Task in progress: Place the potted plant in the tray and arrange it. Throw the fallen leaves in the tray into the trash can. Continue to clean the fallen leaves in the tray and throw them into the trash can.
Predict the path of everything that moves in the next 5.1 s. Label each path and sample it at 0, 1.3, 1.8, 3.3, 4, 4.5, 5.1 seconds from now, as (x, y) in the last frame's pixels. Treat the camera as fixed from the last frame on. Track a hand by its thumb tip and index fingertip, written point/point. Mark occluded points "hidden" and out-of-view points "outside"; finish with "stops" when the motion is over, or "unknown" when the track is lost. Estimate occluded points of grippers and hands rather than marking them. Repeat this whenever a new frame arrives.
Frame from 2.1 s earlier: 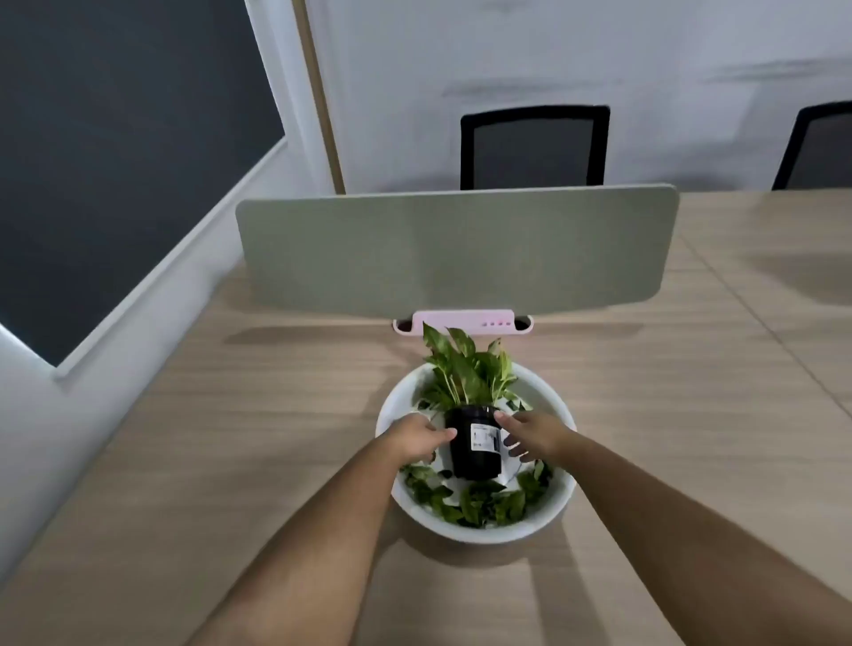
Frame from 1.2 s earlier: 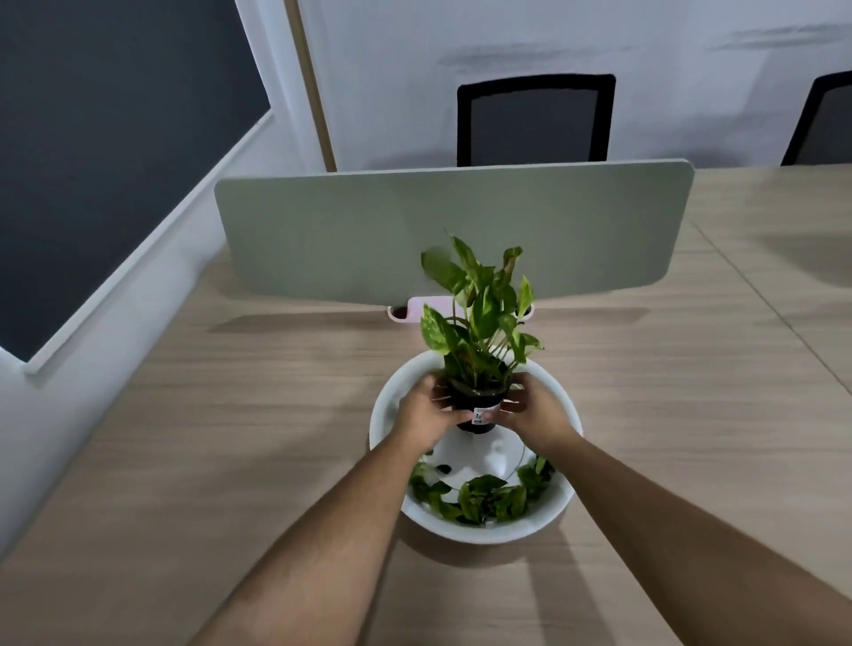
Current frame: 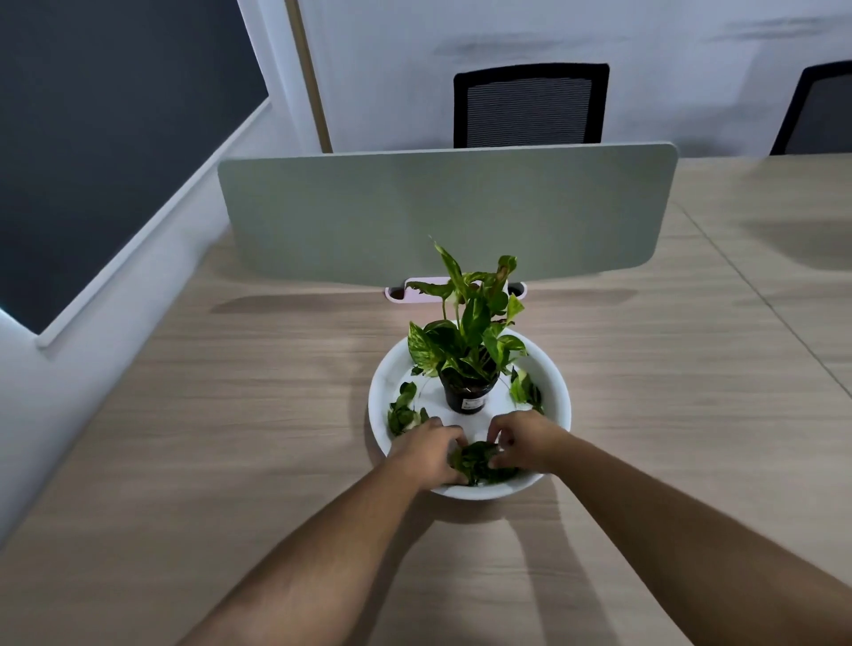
bunch of loose green leaves: (465, 461) (211, 574) outside hidden hidden hidden hidden
bunch of loose green leaves: (490, 458) (245, 538) outside hidden hidden hidden hidden
bunch of loose green leaves: hidden hidden hidden (464, 475) (488, 459) (392, 450) outside
bunch of loose green leaves: hidden hidden hidden (486, 476) (506, 466) (418, 463) outside
left hand: (466, 479)/(465, 444) (192, 584)/(203, 575) outside (450, 464)/(447, 449) (471, 464)/(486, 462) (379, 459)/(390, 454) outside
right hand: (489, 465)/(490, 442) (259, 530)/(244, 547) outside (488, 467)/(482, 464) (519, 455)/(508, 456) (429, 452)/(419, 456) outside

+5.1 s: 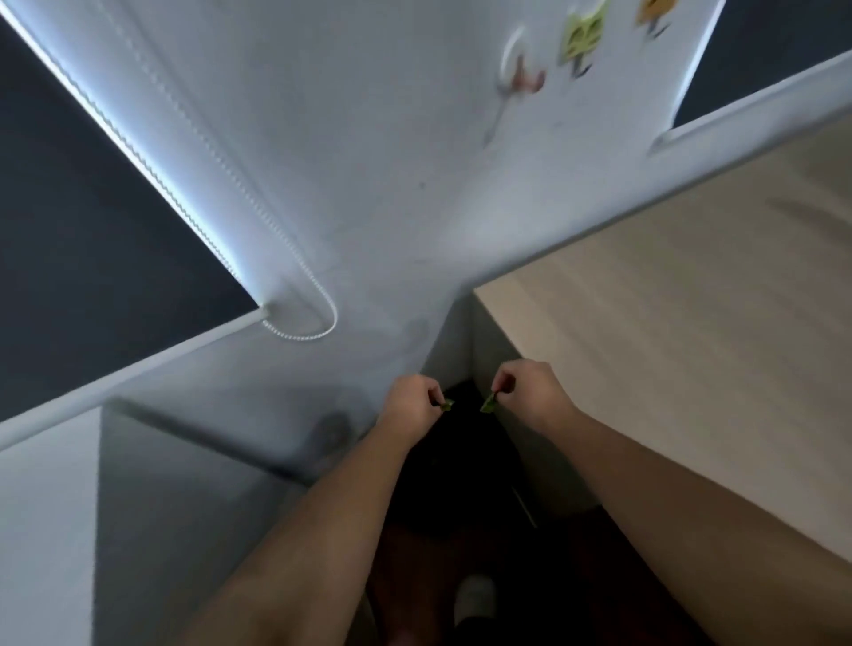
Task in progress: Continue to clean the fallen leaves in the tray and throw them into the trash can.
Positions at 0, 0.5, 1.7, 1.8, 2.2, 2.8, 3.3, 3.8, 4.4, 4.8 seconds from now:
bunch of loose green leaves: (446, 405) (418, 426) hidden hidden hidden hidden hidden hidden hidden hidden
bunch of loose green leaves: (489, 402) (445, 423) hidden hidden hidden hidden hidden hidden hidden hidden
small green leaf pieces: hidden hidden hidden hidden outside outside outside (510, 347) (405, 424) hidden
small green leaf: hidden hidden outside outside outside outside outside (587, 366) (428, 405) hidden
left hand: (435, 408)/(443, 404) (417, 428)/(417, 415) outside outside outside outside outside (510, 354)/(516, 352) (409, 402)/(407, 402) (409, 371)/(411, 371)
right hand: (504, 397)/(495, 394) (454, 418)/(452, 400) outside outside outside outside outside (596, 372)/(584, 368) (440, 398)/(441, 385) (450, 365)/(448, 364)

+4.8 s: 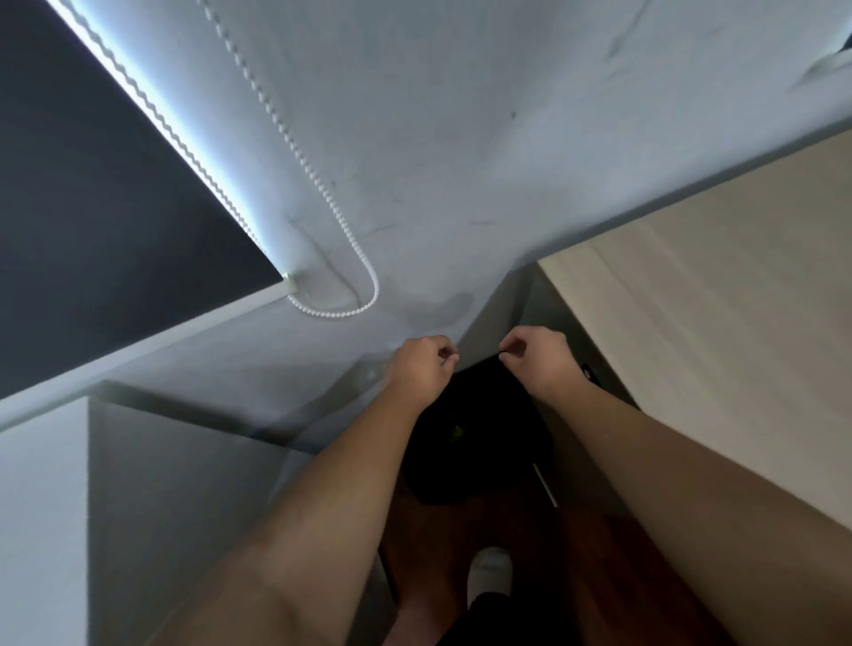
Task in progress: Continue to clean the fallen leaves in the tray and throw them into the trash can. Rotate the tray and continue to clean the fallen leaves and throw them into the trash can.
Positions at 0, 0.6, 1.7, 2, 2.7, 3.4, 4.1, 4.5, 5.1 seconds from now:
left hand: (455, 357)/(456, 357) outside outside outside outside outside outside outside outside
right hand: (506, 353)/(502, 351) outside outside outside outside outside outside outside outside

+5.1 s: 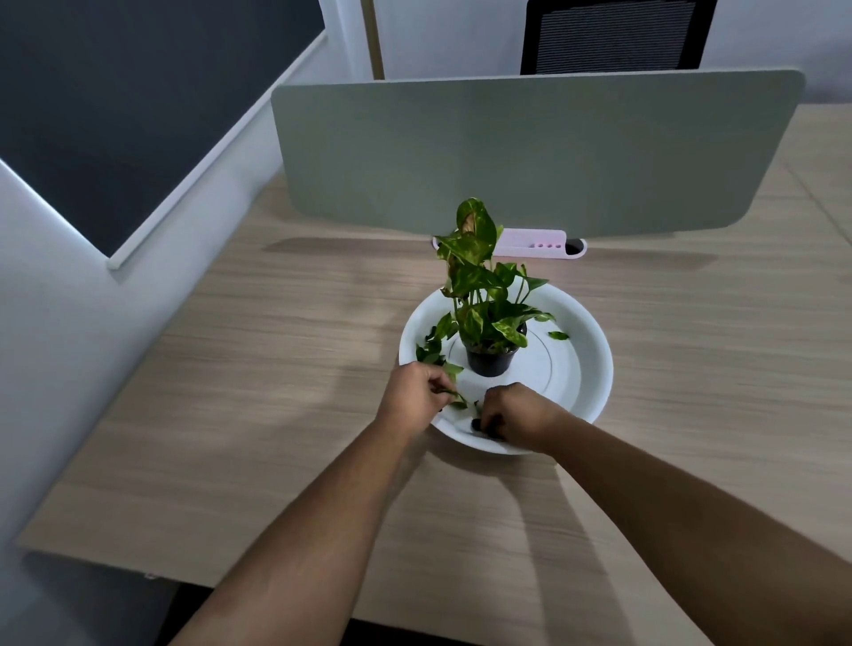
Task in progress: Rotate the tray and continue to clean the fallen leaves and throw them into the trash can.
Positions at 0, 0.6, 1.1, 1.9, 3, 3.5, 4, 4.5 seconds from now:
bunch of loose green leaves: (455, 398) (458, 405) (448, 406) (459, 407) outside outside hidden hidden
bunch of loose green leaves: (485, 426) (499, 425) (489, 428) (491, 428) (151, 511) outside hidden hidden
left hand: (452, 398)/(454, 391) (455, 400)/(458, 395) (446, 402)/(447, 394) (456, 402)/(458, 396) (106, 558)/(107, 549) outside outside outside
right hand: (490, 427)/(483, 429) (515, 430)/(494, 422) (496, 430)/(483, 433) (502, 427)/(484, 434) (170, 520)/(145, 526) outside outside (57, 547)/(50, 551)

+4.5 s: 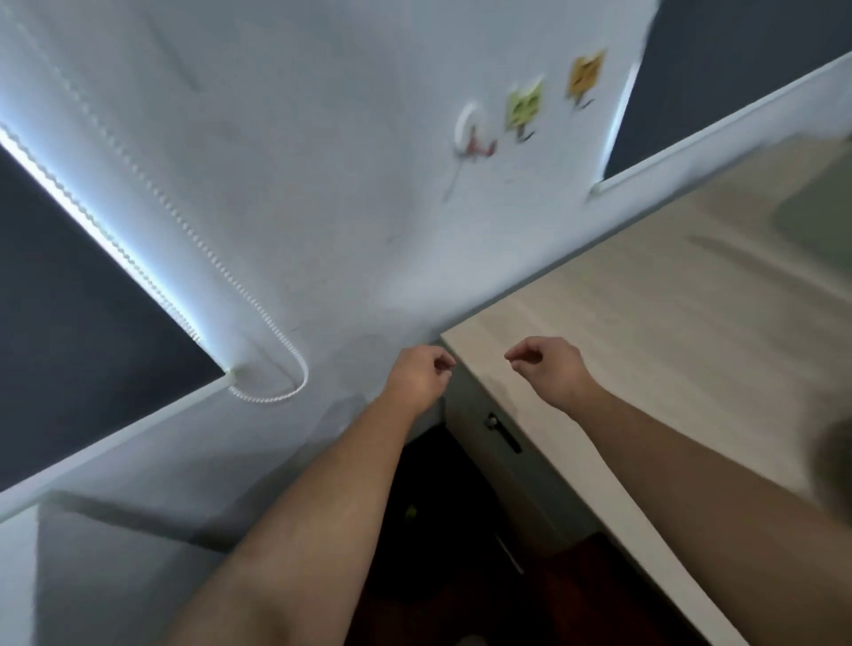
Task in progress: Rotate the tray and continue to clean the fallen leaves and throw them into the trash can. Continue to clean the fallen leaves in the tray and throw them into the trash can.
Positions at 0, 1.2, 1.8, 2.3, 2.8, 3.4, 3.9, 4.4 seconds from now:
bunch of loose green leaves: hidden outside outside outside outside outside (629, 428) (368, 456)
bunch of loose green leaves: hidden outside outside outside outside outside (697, 435) (387, 441)
left hand: (444, 373)/(453, 367) outside outside outside outside outside (521, 412)/(525, 410) (380, 479)/(382, 478)
right hand: (517, 364)/(507, 362) outside outside outside outside outside (596, 418)/(600, 413) (425, 454)/(422, 453)

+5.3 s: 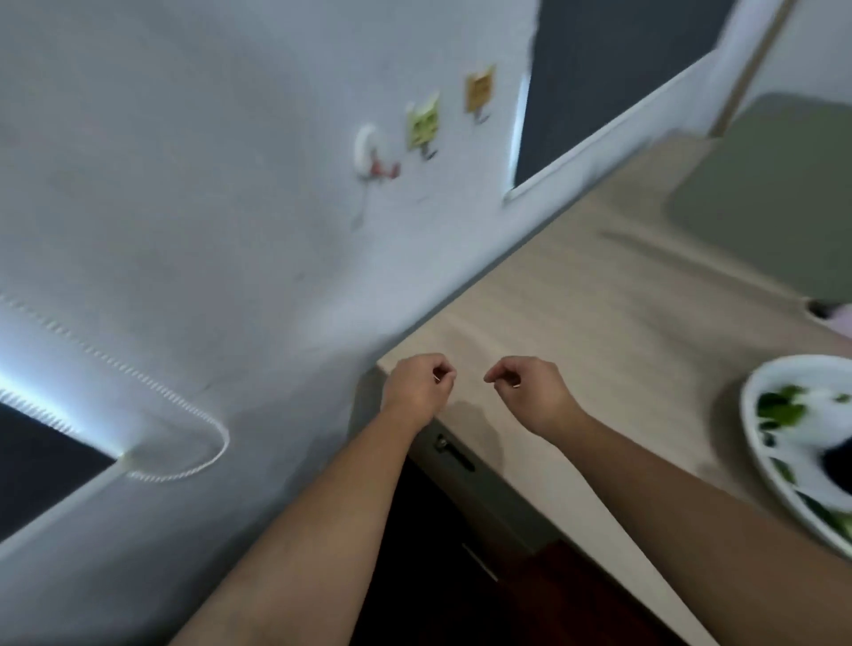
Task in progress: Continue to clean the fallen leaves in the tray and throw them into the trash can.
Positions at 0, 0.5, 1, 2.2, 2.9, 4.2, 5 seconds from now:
round white tray: (815, 453) (815, 453) outside outside outside hidden hidden
bunch of loose green leaves: hidden (779, 477) (779, 477) (811, 516) (808, 490) (334, 530) hidden
bunch of loose green leaves: hidden hidden outside outside outside (377, 489) hidden
left hand: (453, 375)/(454, 380) (781, 483)/(791, 469) (809, 516)/(816, 506) (820, 517)/(832, 526) (816, 493)/(824, 493) (325, 550)/(333, 541) (320, 514)/(327, 506)
right hand: (507, 382)/(486, 386) outside outside outside outside (385, 491)/(379, 493) (373, 477)/(365, 474)

